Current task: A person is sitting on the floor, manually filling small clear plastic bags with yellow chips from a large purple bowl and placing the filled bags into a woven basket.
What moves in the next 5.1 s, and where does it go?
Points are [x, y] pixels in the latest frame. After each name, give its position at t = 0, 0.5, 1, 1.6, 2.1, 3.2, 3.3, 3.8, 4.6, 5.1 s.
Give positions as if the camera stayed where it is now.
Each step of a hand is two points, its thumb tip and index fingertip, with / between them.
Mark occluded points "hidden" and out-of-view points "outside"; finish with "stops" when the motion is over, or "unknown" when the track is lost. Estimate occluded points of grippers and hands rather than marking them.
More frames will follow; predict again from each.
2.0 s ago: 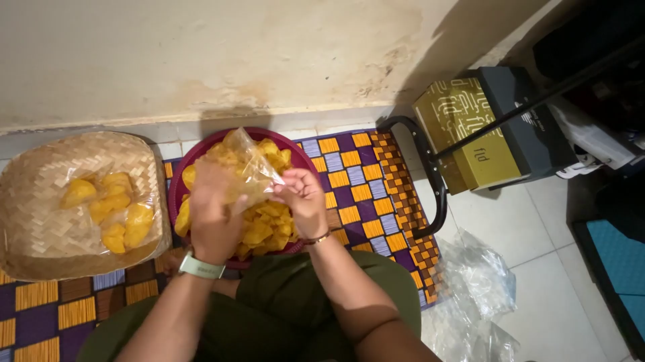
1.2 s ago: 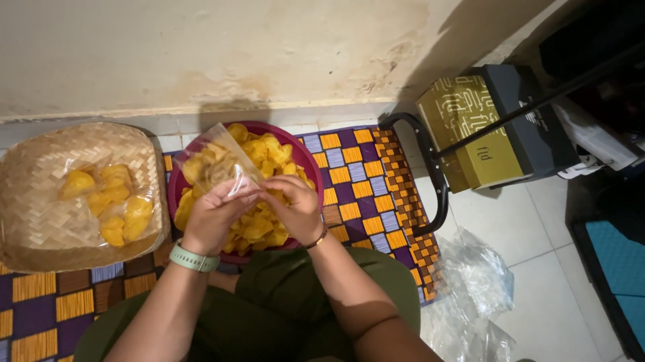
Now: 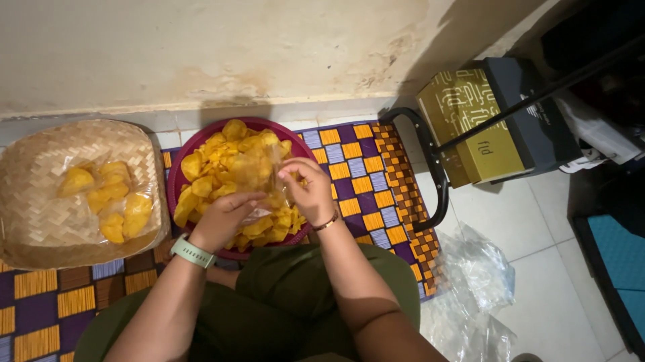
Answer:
small clear plastic bag: [258, 181] [255, 208] [262, 209] [222, 190] [229, 186] [244, 187] [245, 186] [248, 196] [247, 207] [247, 210]
small round yellow chip: hidden hidden hidden hidden hidden [252, 170] [254, 171] [253, 190] [245, 198] [247, 174]
left hand: [252, 202]/[263, 194] [242, 206]/[239, 180] [254, 220]/[253, 189] [214, 196]/[202, 180] [220, 198]/[209, 180] [231, 203]/[231, 180] [228, 202]/[228, 181] [235, 214]/[238, 189] [239, 208]/[242, 188] [238, 214]/[236, 187]
right hand: [277, 173]/[280, 172] [263, 189]/[264, 194] [276, 193]/[276, 196] [265, 193]/[275, 181] [262, 188]/[265, 184] [266, 171]/[269, 170] [268, 171]/[271, 170] [262, 183]/[263, 180] [252, 191]/[255, 187] [262, 172]/[262, 170]

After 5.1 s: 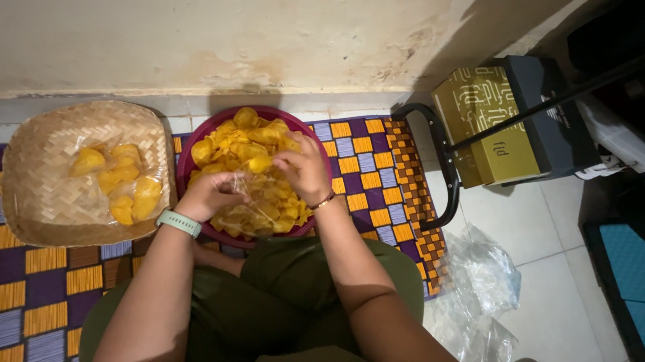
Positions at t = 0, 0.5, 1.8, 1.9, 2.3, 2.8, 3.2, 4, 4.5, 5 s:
small clear plastic bag: [256, 199] [252, 194] [228, 165] [228, 167] [243, 177] [248, 180] [246, 178] [254, 194] [249, 195] [230, 175]
small round yellow chip: [259, 163] [256, 177] [227, 182] [227, 183] [237, 193] [241, 196] [239, 192] [247, 201] [247, 209] [231, 191]
large yellow chip: hidden hidden hidden hidden [285, 183] [285, 183] [285, 176] [260, 168] [239, 192] [215, 175]
left hand: [247, 202]/[246, 175] [243, 194]/[245, 175] [215, 172]/[216, 162] [214, 174]/[216, 163] [229, 184]/[233, 170] [237, 183]/[241, 169] [232, 180]/[234, 165] [244, 188]/[245, 172] [241, 186]/[245, 169] [219, 169]/[210, 155]
right hand: [274, 162]/[274, 160] [268, 174]/[269, 171] [280, 166]/[283, 161] [282, 166]/[285, 160] [272, 162]/[276, 154] [286, 157]/[280, 151] [288, 180]/[294, 175] [274, 157]/[273, 153] [253, 181]/[248, 176] [275, 188]/[267, 178]

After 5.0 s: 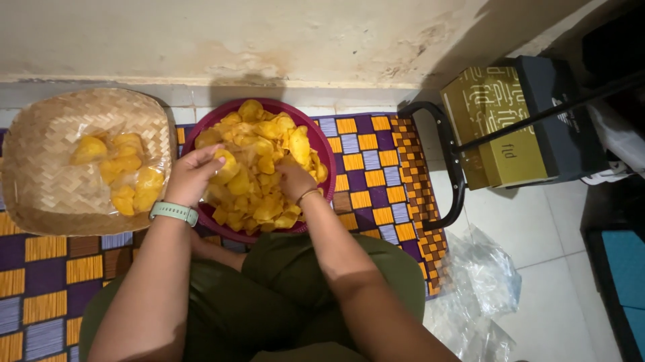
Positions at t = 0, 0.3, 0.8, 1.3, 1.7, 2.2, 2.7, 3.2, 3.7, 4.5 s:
small clear plastic bag: [238, 167] [239, 169] [255, 177] [252, 174] [255, 176] [261, 190] [258, 190] [255, 181] [126, 153] [143, 163]
large yellow chip: [224, 166] [227, 167] [249, 176] [242, 174] [245, 173] [253, 188] [250, 189] [244, 181] [130, 151] [141, 162]
small yellow chip: hidden [281, 172] [261, 156] [264, 176] [272, 177] [283, 189] [282, 192] [273, 185] hidden hidden
left hand: [227, 160]/[219, 146] [229, 161]/[220, 146] [250, 174]/[252, 156] [237, 166]/[239, 147] [232, 157]/[239, 151] [237, 165]/[242, 154] [224, 167]/[231, 166] [226, 169]/[227, 155] [109, 171]/[108, 164] [151, 162]/[143, 161]
right hand: [281, 181]/[274, 171] [283, 174]/[286, 176] [279, 154]/[272, 151] [269, 160]/[262, 150] [280, 154]/[277, 147] [293, 156]/[284, 147] [300, 162]/[290, 161] [290, 171]/[286, 153] [376, 154]/[378, 138] [422, 289]/[430, 274]

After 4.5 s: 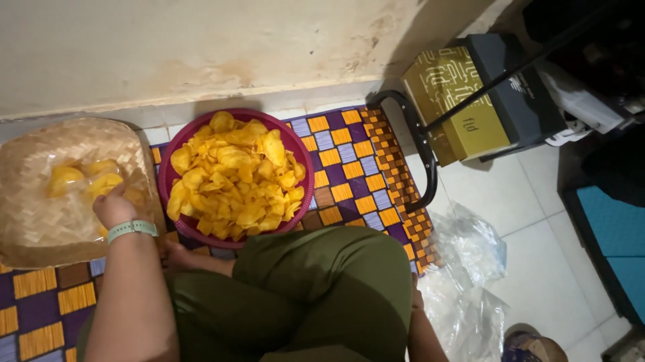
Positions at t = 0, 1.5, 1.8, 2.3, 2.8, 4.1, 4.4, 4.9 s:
small clear plastic bag: [107, 187] [98, 199] stops
small clear plastic bag: hidden [238, 159] [242, 171] [245, 187] [245, 185] [244, 190] [243, 198] [249, 197]
large yellow chip: [105, 186] [98, 198] stops
left hand: [118, 186]/[110, 187] [223, 174]/[221, 156] [228, 186]/[229, 165] [245, 200]/[249, 193] [245, 200]/[244, 181] [235, 189]/[242, 173] [237, 191]/[245, 176] [241, 193]/[244, 180]
right hand: [408, 273]/[414, 258] [287, 161]/[284, 142] [277, 165]/[281, 155] [236, 189]/[237, 177] [234, 186]/[236, 176] [235, 184]/[241, 166] [243, 178]/[240, 171] [262, 165]/[258, 167]

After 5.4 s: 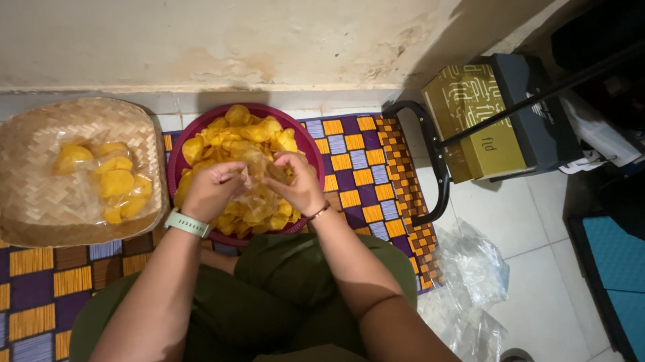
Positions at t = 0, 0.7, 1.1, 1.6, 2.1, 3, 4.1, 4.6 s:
small clear plastic bag: [258, 189] [265, 195] [251, 190] [247, 201] [228, 186] [226, 183] [243, 204] [243, 210]
yellow chip: hidden hidden hidden hidden hidden [299, 179] [260, 179] [251, 192]
left hand: [239, 179]/[243, 162] [247, 203]/[249, 181] [240, 191]/[241, 169] [240, 188]/[243, 169] [221, 186]/[217, 168] [215, 186]/[208, 168] [236, 205]/[239, 179] [242, 204]/[246, 191]
right hand: [261, 181]/[276, 164] [284, 168]/[286, 163] [266, 185]/[275, 174] [274, 179]/[274, 177] [302, 174]/[302, 175] [305, 181]/[306, 180] [265, 175]/[266, 173] [259, 186]/[260, 180]

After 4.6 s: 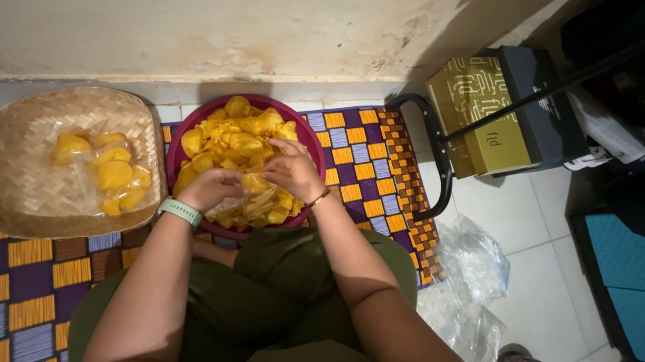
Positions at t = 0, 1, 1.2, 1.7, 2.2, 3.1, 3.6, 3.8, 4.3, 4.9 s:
small clear plastic bag: [246, 201] [248, 201] [248, 198] [248, 202] [249, 194] [251, 192] [216, 143] [215, 141] [225, 152] [247, 165]
yellow chip: [254, 183] [251, 182] [249, 181] [251, 183] [254, 189] [233, 166] [222, 153] [221, 151] [234, 161] [254, 175]
yellow chip: hidden hidden hidden hidden hidden hidden hidden [273, 185] [273, 171] [282, 142]
left hand: [244, 194]/[248, 182] [239, 187]/[240, 182] [237, 185]/[236, 181] [239, 186]/[240, 180] [241, 186]/[245, 178] [244, 188]/[247, 175] [202, 155]/[200, 142] [199, 154]/[198, 141] [213, 160]/[214, 146] [237, 171]/[242, 161]
right hand: [262, 177]/[263, 171] [264, 182]/[265, 175] [262, 184]/[263, 176] [260, 188]/[258, 178] [266, 194]/[267, 191] [258, 177]/[254, 171] [265, 218]/[265, 187] [271, 196]/[269, 188] [283, 166]/[285, 162] [297, 143]/[295, 141]

